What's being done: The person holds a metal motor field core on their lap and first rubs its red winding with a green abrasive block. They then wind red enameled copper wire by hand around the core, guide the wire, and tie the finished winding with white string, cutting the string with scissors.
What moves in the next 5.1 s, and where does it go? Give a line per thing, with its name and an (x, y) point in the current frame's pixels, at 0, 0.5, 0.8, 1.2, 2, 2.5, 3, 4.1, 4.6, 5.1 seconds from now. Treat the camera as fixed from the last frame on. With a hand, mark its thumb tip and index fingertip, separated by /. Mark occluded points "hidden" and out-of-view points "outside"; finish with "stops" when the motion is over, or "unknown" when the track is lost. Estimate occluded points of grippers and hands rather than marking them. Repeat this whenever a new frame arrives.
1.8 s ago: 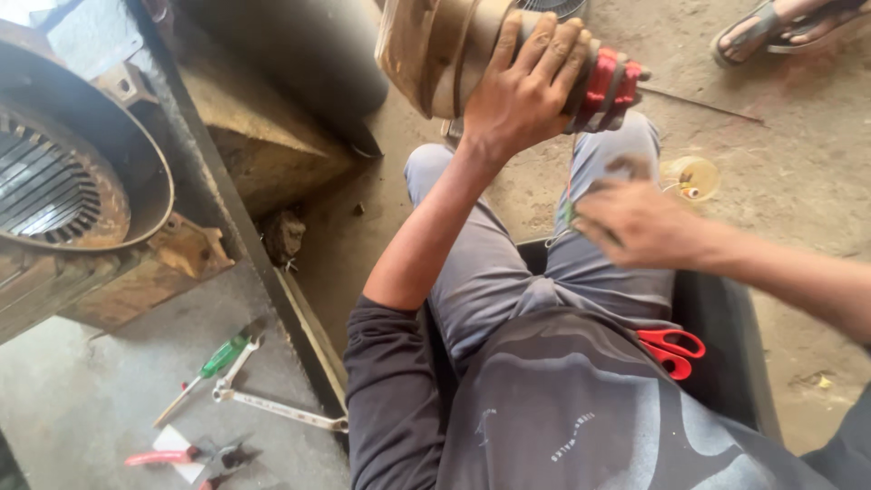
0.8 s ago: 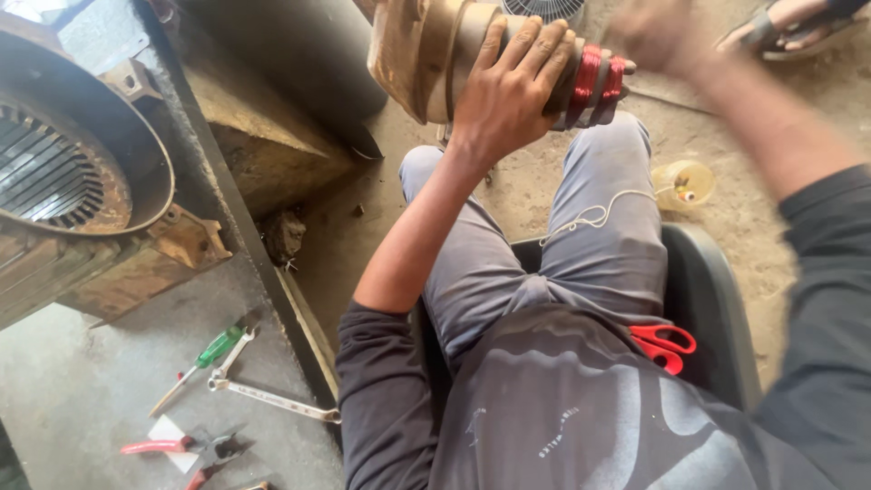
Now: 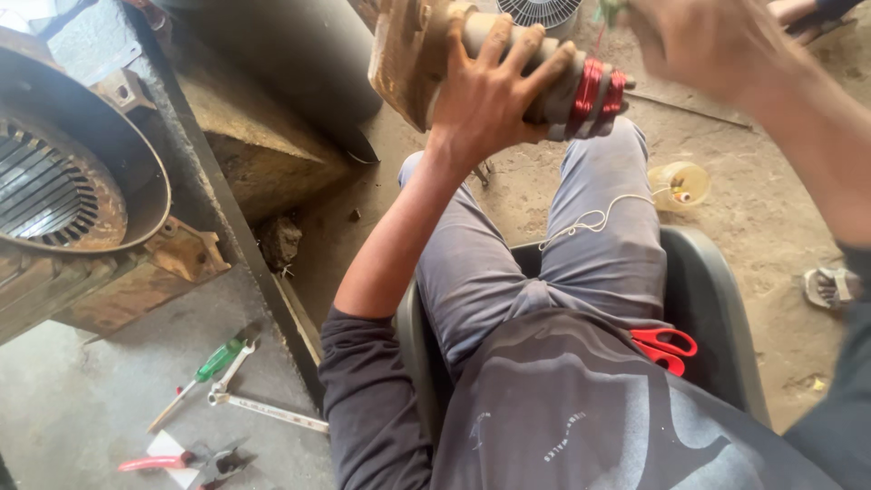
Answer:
stepped metal winding core: (483, 61) (473, 67) (477, 74) (471, 74) (483, 77) (474, 77) (477, 64) (479, 75) (469, 74) (457, 64)
red enameled copper wire: (593, 91) (590, 84) (596, 66) (595, 97) (596, 100) (589, 105) (590, 94) (584, 106) (570, 108) (557, 97)
small green pad: (610, 11) (552, 193) (548, 123) (543, 167) (535, 237) (525, 218) (528, 211) (579, 20) (575, 11) hidden
left hand: (549, 130)/(568, 44) (540, 143)/(557, 39) (568, 134)/(552, 28) (544, 127)/(529, 61) (545, 116)/(543, 67) (532, 114)/(536, 68) (533, 104)/(535, 60) (531, 114)/(536, 70) (524, 112)/(528, 77) (519, 109)/(513, 68)
right hand: (636, 47)/(632, 42) (564, 196)/(563, 193) (574, 137)/(583, 136) (565, 100)/(562, 83) (561, 229)/(569, 220) (554, 216)/(566, 210) (570, 196)/(565, 193) (616, 75)/(602, 69) (602, 58)/(596, 49) (579, 60)/(576, 45)

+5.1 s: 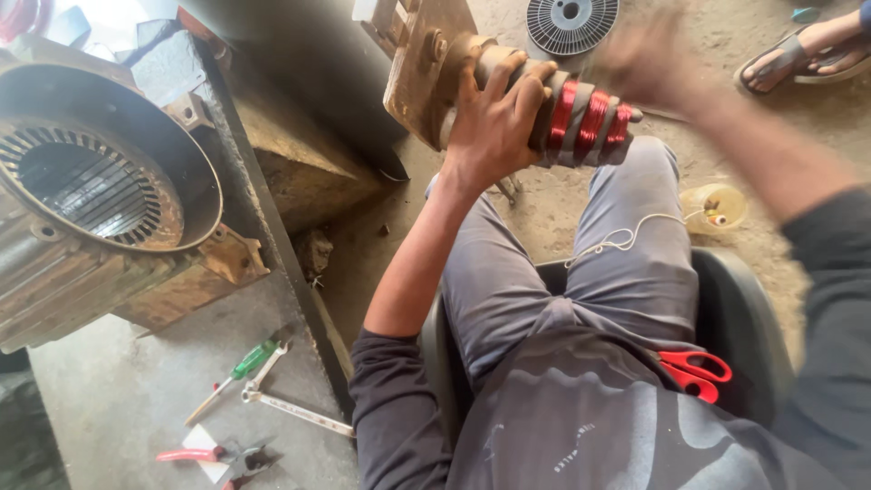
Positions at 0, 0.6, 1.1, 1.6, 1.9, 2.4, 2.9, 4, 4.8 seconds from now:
stepped metal winding core: (487, 88) (478, 83) (481, 82) (492, 89) (500, 98) (508, 98) (507, 92) stops
red enameled copper wire: (585, 118) (580, 109) (585, 109) (595, 109) (604, 122) (614, 123) (615, 118) (617, 110) (612, 108)
small green pad: hidden hidden hidden (550, 208) (600, 55) hidden hidden (553, 226) hidden
left hand: (547, 130)/(541, 91) (534, 120)/(532, 83) (541, 124)/(535, 82) (549, 123)/(544, 79) (562, 138)/(560, 95) (560, 135)/(566, 96) (563, 132)/(566, 90) (564, 121)/(567, 70) (568, 141)/(560, 80)
right hand: (607, 84)/(604, 69) (558, 156)/(551, 139) (565, 195)/(577, 190) (558, 210)/(568, 208) (631, 63)/(628, 48) (620, 94)/(621, 89) (596, 129)/(593, 127) (572, 234)/(580, 231) (561, 176)/(571, 174)

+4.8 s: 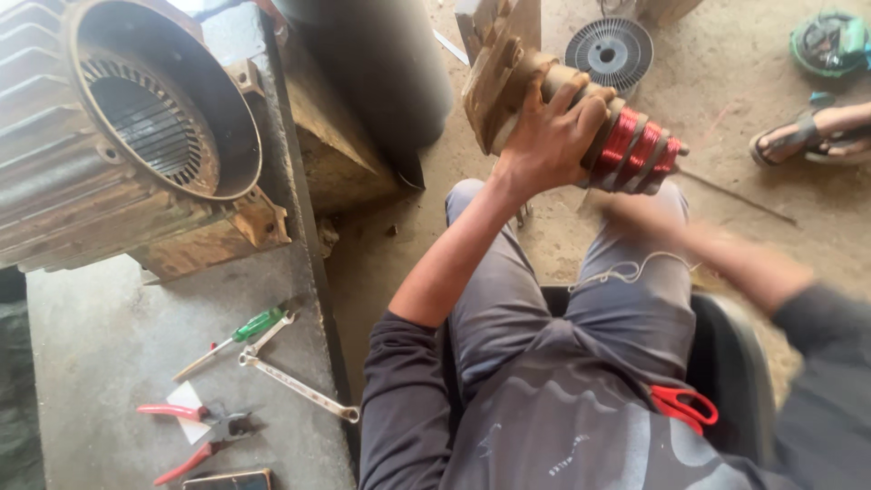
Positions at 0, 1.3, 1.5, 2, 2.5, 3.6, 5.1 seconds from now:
stepped metal winding core: (551, 109) (550, 126) (530, 126) (512, 79) (522, 105) (539, 111) (547, 116)
red enameled copper wire: (640, 147) (608, 192) (593, 195) (605, 99) (613, 136) (626, 155) (640, 147)
small green pad: hidden hidden hidden (555, 261) hidden (572, 236) (571, 234)
left hand: (598, 169)/(601, 110) (574, 203)/(620, 159) (559, 209)/(610, 160) (577, 121)/(594, 59) (564, 152)/(587, 99) (584, 158)/(598, 110) (583, 150)/(598, 107)
right hand: (581, 203)/(590, 203) (630, 142)/(618, 142) (596, 191)/(589, 188) (569, 270)/(569, 264) (569, 221)/(576, 221) (591, 250)/(592, 250) (576, 237)/(580, 232)

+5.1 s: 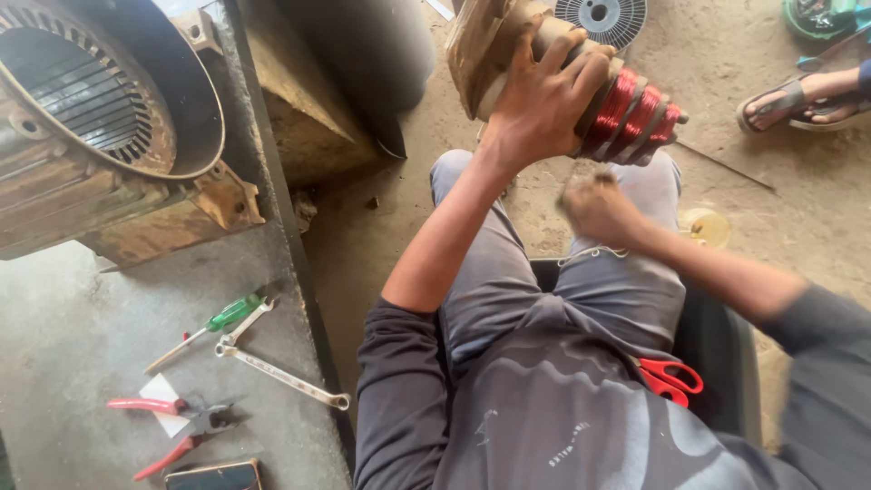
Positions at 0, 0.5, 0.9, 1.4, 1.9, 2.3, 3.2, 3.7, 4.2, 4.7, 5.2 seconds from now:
stepped metal winding core: (544, 75) (542, 72) (539, 76) (537, 71) (544, 78) (541, 84) (541, 73) (521, 68) (493, 114) (454, 80) (454, 82)
red enameled copper wire: (637, 112) (635, 107) (627, 116) (627, 110) (635, 114) (634, 121) (624, 122) (618, 94) (588, 159) (553, 86) (551, 88)
small green pad: (562, 204) (555, 217) hidden hidden hidden hidden hidden (585, 138) (578, 149) (573, 157) (568, 137)
left hand: (582, 114)/(602, 65) (582, 108)/(602, 56) (585, 122)/(600, 66) (586, 113)/(599, 63) (591, 113)/(608, 67) (592, 126)/(607, 78) (584, 121)/(602, 77) (593, 119)/(593, 68) (559, 186)/(596, 103) (552, 131)/(543, 50) (550, 134)/(539, 45)
right hand: (568, 207)/(572, 202) (561, 223)/(569, 219) (592, 158)/(590, 154) (581, 150)/(579, 147) (589, 154)/(584, 154) (670, 63)/(665, 51) (676, 106)/(651, 92) (635, 173)/(616, 165) (575, 158)/(573, 133) (536, 174)/(572, 146) (536, 143)/(557, 124)

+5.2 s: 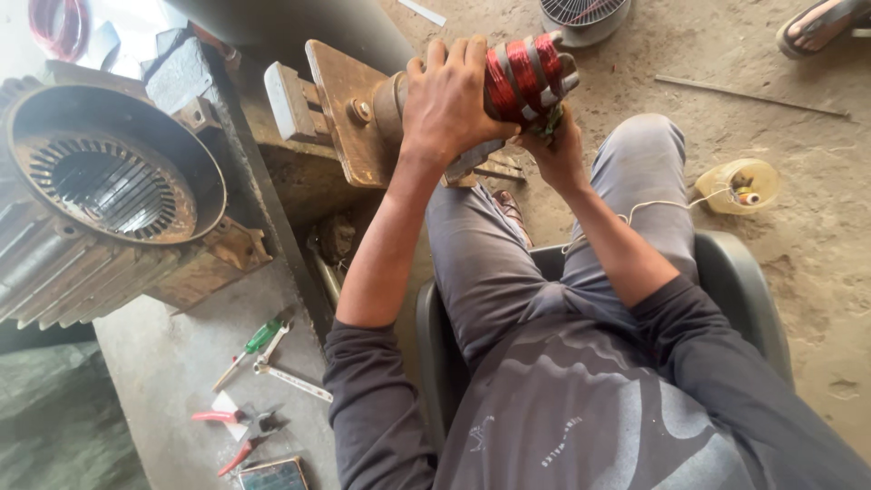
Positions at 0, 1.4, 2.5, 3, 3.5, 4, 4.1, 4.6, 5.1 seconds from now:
stepped metal winding core: (406, 106) (474, 178) (490, 191) (515, 188) (511, 193) (497, 193) stops
red enameled copper wire: (521, 79) (505, 151) (493, 184) stops
small green pad: (550, 122) (555, 83) (584, 105) (620, 142) (614, 285) (622, 279) stops
white string: (633, 214) (633, 214) (633, 214) (633, 214) (633, 214) (613, 240) (621, 238) (693, 253) (793, 162)
left hand: (511, 131)/(477, 51) (502, 216)/(476, 126) (477, 232)/(454, 155) (472, 235)/(466, 158) stops
right hand: (518, 136)/(535, 112) (564, 71)/(520, 93) (594, 75)/(582, 117) (641, 130)/(626, 133) (616, 289)/(620, 270) (626, 240)/(632, 230) (640, 242)/(645, 231) (743, 273)/(722, 264) (850, 167)/(848, 167)

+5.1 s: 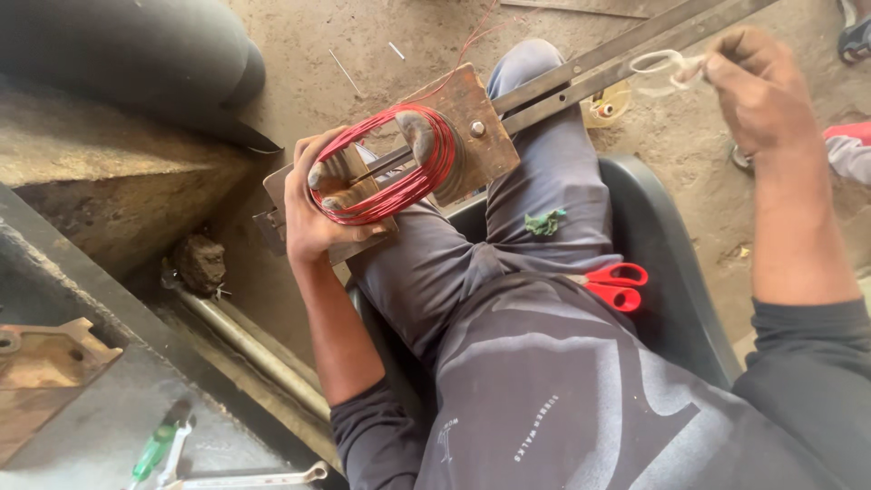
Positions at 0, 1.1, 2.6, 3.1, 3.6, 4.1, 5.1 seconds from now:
stepped metal winding core: (401, 163) (400, 166) (433, 226) (417, 228) stops
red enameled copper wire: (384, 165) (381, 164) (485, 298) (483, 313) (480, 300) stops
white string: (664, 71) (509, 194) (470, 256) (450, 262) (441, 265) (435, 262) (444, 261)
left hand: (381, 226)/(345, 131) (381, 225)/(342, 131) (462, 303)/(459, 275) (443, 307)/(445, 269) (441, 300)/(448, 269) (438, 295)/(436, 289) (443, 285)/(444, 266)
right hand: (710, 67)/(708, 67) (568, 208)/(546, 178) (482, 238)/(474, 221) (467, 263)/(460, 256) (466, 259)/(452, 263) (444, 242)/(442, 227) (450, 267)/(451, 256)

